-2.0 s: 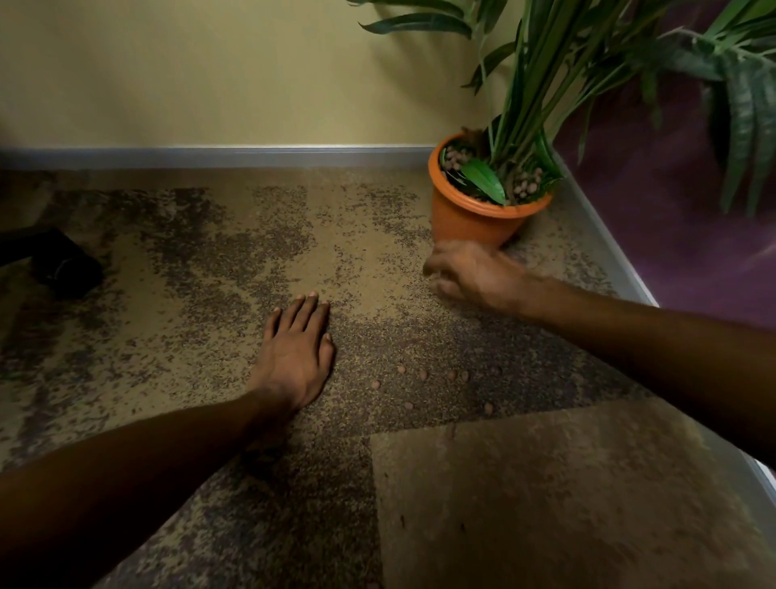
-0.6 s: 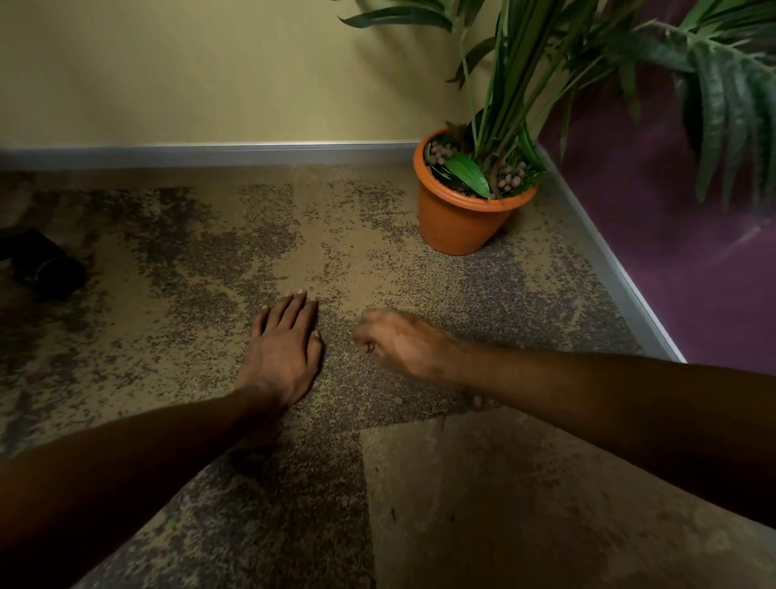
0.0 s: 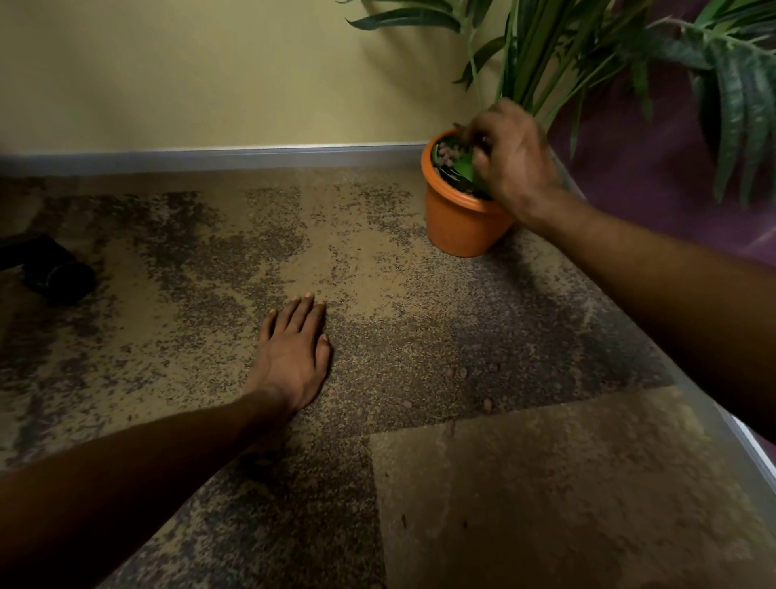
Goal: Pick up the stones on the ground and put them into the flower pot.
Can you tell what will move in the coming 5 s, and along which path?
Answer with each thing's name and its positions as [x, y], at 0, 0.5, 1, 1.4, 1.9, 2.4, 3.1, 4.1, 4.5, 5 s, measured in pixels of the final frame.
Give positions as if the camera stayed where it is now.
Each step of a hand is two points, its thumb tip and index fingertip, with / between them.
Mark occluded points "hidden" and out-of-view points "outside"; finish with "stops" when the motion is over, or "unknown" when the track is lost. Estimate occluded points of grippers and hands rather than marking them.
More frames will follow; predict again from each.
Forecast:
right hand: [485, 147]/[474, 134] [471, 156]/[472, 142] [470, 151]/[473, 133] [436, 253]/[430, 250] [464, 376]/[447, 367] [454, 272]/[447, 274] [489, 154]/[488, 155] [472, 190]/[472, 185] [482, 371]/[478, 360] [497, 404]/[479, 404]

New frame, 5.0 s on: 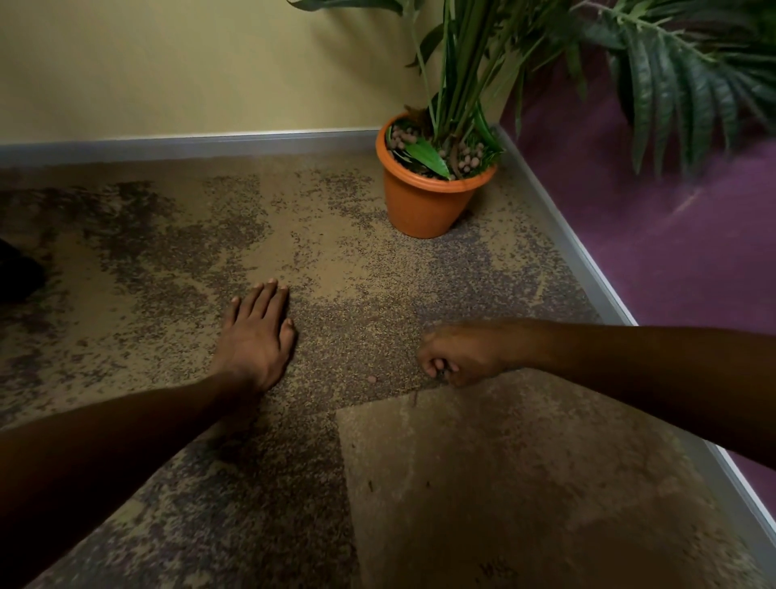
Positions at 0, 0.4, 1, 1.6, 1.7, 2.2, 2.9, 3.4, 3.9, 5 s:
right hand: [456, 373]/[440, 375] [420, 329]/[417, 339] [420, 123]/[419, 111] [413, 131]/[416, 130] [413, 130]/[418, 130] [404, 142]/[397, 136] [386, 366]/[373, 345] [396, 386]/[390, 390] [408, 372]/[403, 382] [410, 168]/[406, 166]

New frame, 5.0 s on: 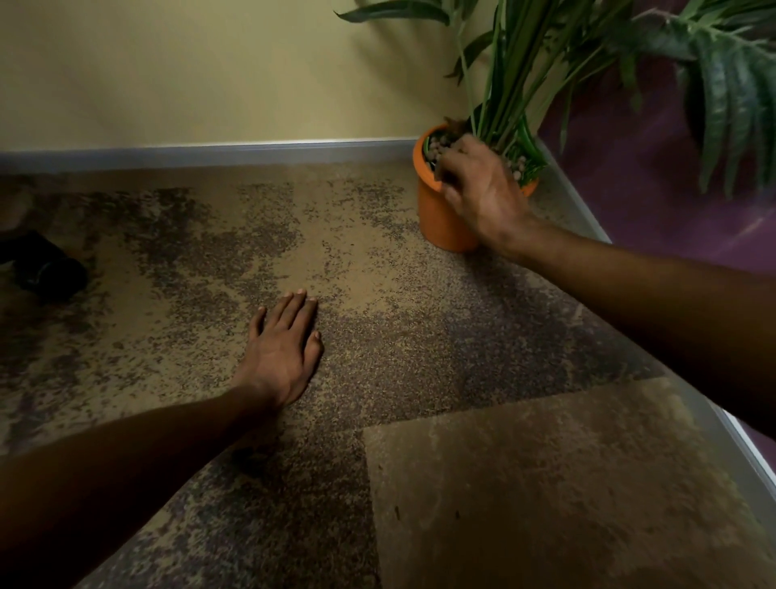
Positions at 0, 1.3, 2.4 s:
right hand: [450, 182]/[445, 179] [460, 137]/[463, 127] [462, 150]/[455, 134]

